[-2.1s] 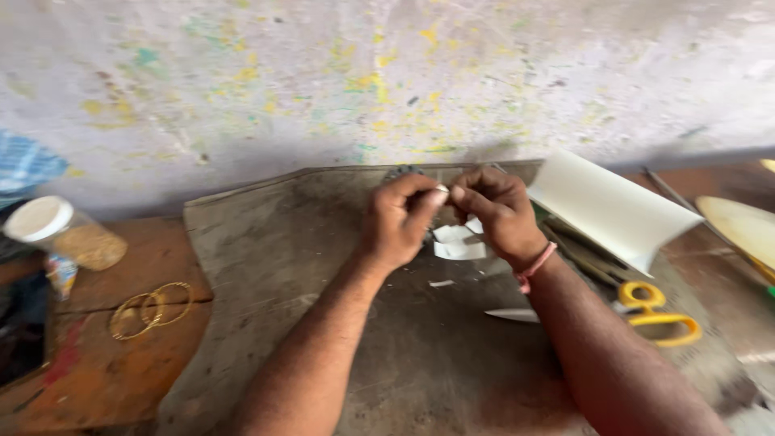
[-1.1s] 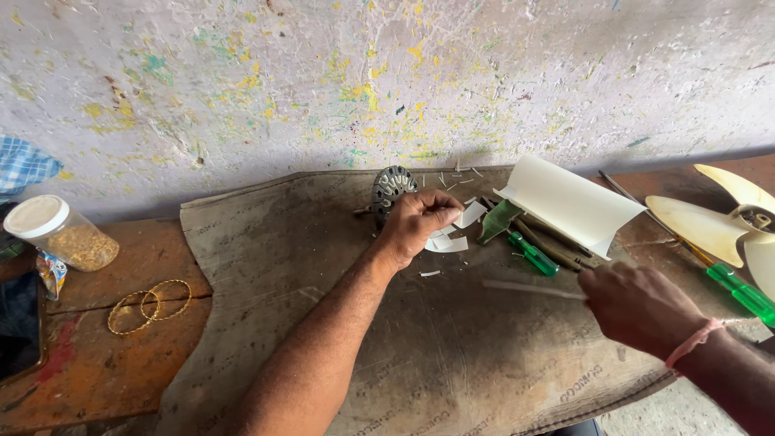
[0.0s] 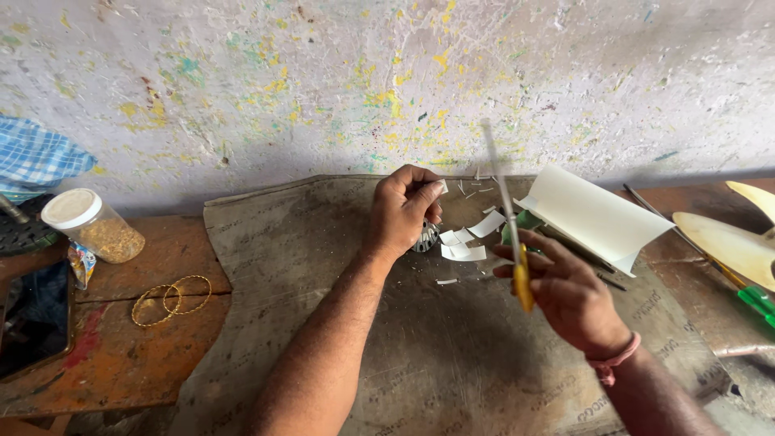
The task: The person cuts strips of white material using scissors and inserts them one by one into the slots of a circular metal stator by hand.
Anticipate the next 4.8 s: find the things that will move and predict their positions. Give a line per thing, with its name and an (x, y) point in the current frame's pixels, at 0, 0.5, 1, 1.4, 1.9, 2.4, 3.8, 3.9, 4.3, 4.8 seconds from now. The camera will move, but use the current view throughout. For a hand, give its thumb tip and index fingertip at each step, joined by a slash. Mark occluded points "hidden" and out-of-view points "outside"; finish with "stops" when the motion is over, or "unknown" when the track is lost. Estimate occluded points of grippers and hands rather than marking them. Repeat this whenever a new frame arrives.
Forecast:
yellow-handled scissors: (515, 242) (497, 247) (495, 243) (492, 241) (495, 239) (497, 237) (527, 233) (529, 242) (548, 270) (538, 275)
small folded white strip: (442, 188) (443, 175) (469, 176) (468, 180) (472, 182) (472, 183) (464, 184) (459, 180) (481, 197) (487, 197)
left hand: (439, 185)/(438, 188) (440, 171)/(441, 173) (467, 172)/(466, 177) (465, 178)/(464, 181) (468, 181)/(467, 184) (468, 181)/(467, 186) (463, 182)/(455, 184) (465, 182)/(456, 185) (483, 195)/(476, 191) (480, 201)/(480, 190)
right hand: (538, 290)/(512, 232) (508, 295)/(485, 252) (489, 296)/(482, 248) (487, 295)/(482, 247) (490, 293)/(483, 246) (495, 294)/(486, 250) (505, 274)/(517, 234) (518, 286)/(530, 245) (535, 310)/(562, 297) (532, 277)/(546, 276)

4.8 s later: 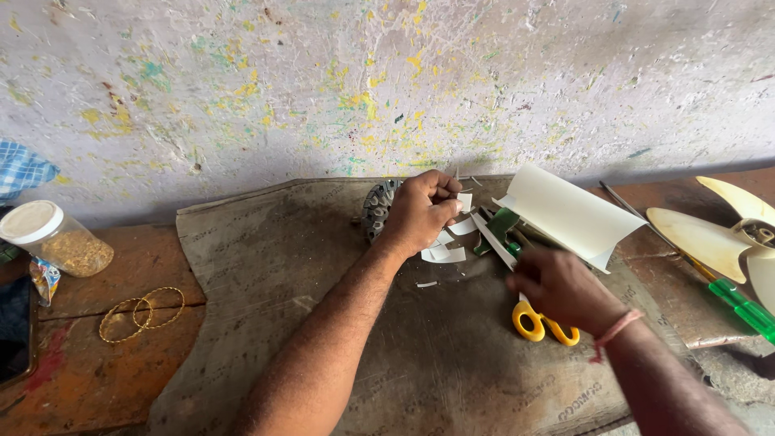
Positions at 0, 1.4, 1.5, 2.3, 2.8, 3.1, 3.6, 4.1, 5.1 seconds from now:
circular slotted metal stator: (386, 216) (386, 216) (386, 216) (387, 223) (404, 228) stops
small folded white strip: (464, 202) hidden hidden (406, 225) (418, 226) (417, 227) (416, 226) hidden hidden
left hand: (457, 206)/(457, 195) (475, 225)/(467, 224) (472, 226)/(465, 225) (374, 179)/(389, 179) (417, 183)/(420, 186) (413, 178)/(416, 183) (417, 182)/(421, 184) stops
right hand: (511, 280)/(525, 279) (477, 239)/(479, 222) (474, 238)/(478, 224) (406, 234)/(412, 222) (423, 236)/(427, 223) (420, 239)/(426, 227) (420, 235)/(425, 230) stops

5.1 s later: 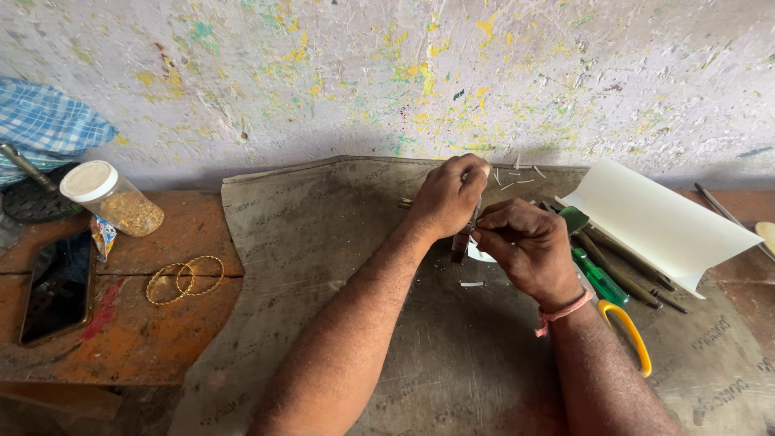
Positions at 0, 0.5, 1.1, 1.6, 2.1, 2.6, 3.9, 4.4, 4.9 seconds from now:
circular slotted metal stator: (465, 222) (465, 222) (466, 222) (463, 219) (464, 220) (463, 220) (471, 216) (484, 208) (500, 205)
left hand: (484, 170)/(486, 171) (485, 171)/(486, 172) (484, 169)/(487, 171) (477, 164)/(481, 173) (480, 167)/(483, 172) (477, 169)/(480, 172) (489, 170)/(476, 134) (478, 184)/(461, 181) (496, 217)/(481, 195)
right hand: (476, 237)/(481, 232) (478, 240)/(483, 230) (474, 236)/(476, 227) (481, 230)/(483, 224) (483, 231)/(483, 225) (478, 231)/(482, 228) (463, 261)/(499, 165) (452, 247)/(498, 171) (481, 226)/(508, 178)

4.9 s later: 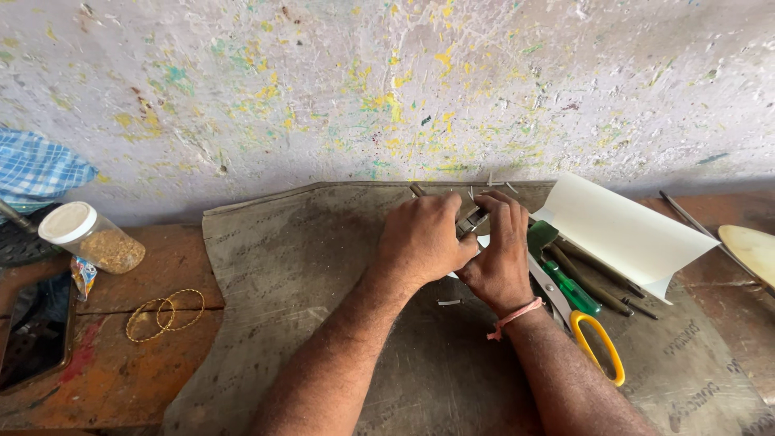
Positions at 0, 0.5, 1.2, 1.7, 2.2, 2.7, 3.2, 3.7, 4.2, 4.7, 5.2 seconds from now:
circular slotted metal stator: (469, 225) (472, 224) (465, 225) (463, 224) (465, 227) (467, 227) (464, 224) (456, 220) (451, 219) (456, 216) (459, 214)
left hand: (468, 236)/(453, 215) (471, 233)/(457, 218) (464, 239)/(448, 215) (461, 236)/(452, 219) (462, 235)/(452, 224) (467, 240)/(452, 226) (455, 230)/(448, 224) (449, 221)/(447, 212) (442, 218)/(441, 208) (440, 217)/(443, 212) (449, 210)/(450, 205)
right hand: (455, 245)/(476, 198) (450, 243)/(479, 200) (451, 242)/(479, 196) (442, 238)/(477, 198) (450, 238)/(478, 198) (447, 243)/(481, 201) (435, 252)/(475, 183) (434, 244)/(469, 219) (435, 251)/(457, 216) (436, 247)/(452, 219) (446, 236)/(465, 209)

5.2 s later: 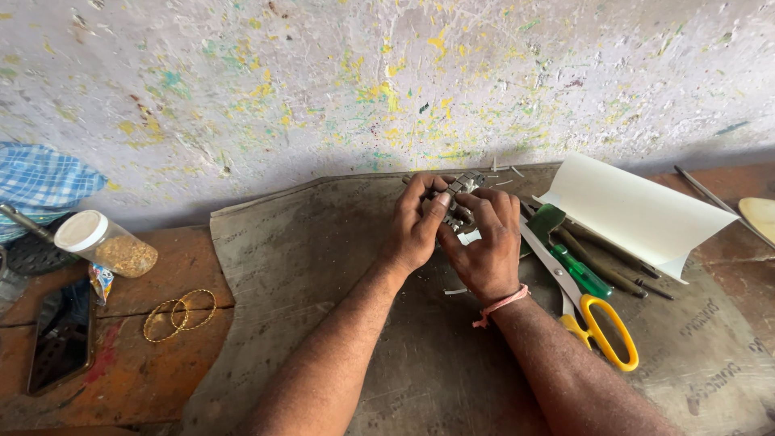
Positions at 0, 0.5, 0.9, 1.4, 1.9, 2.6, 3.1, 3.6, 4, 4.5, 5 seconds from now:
left hand: (445, 197)/(446, 192) (439, 195)/(446, 187) (442, 199)/(445, 194) (451, 203)/(433, 189) (443, 198)/(434, 194) (440, 201)/(430, 193) (440, 201)/(429, 193) (446, 199)/(431, 189) (446, 198)/(433, 192) (444, 201)/(430, 190) (433, 196)/(423, 182)
right hand: (442, 224)/(459, 196) (439, 223)/(451, 199) (482, 202)/(491, 176) (475, 224)/(458, 174) (468, 228)/(450, 175) (475, 224)/(454, 172) (472, 226)/(454, 173) (469, 224)/(455, 173) (471, 225)/(453, 175) (474, 227)/(455, 173) (480, 225)/(458, 168)

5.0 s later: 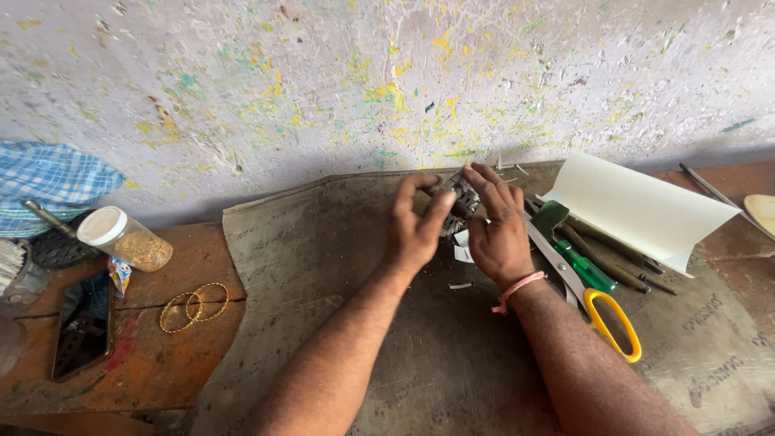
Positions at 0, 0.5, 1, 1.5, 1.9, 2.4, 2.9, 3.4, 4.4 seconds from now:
circular slotted metal stator: (454, 201) (452, 206) (443, 208) (437, 217) stops
small white strip: hidden (467, 247) (467, 247) (467, 247) (467, 247) (467, 247) (467, 247) (467, 248) (462, 213)
left hand: (439, 195)/(430, 181) (426, 210)/(433, 188) (418, 216)/(427, 199) (399, 234)/(414, 215) (397, 232)/(413, 212) (403, 233)/(404, 205) (398, 213)/(403, 195) (391, 204)/(400, 189) (460, 222)/(457, 206)
right hand: (485, 223)/(464, 167) (496, 212)/(487, 174) (461, 215)/(463, 209) (459, 218)/(457, 207) (456, 220)/(455, 211) (485, 200)/(484, 190) (466, 239)/(483, 232) (466, 254)/(472, 238) (481, 219)/(480, 218)

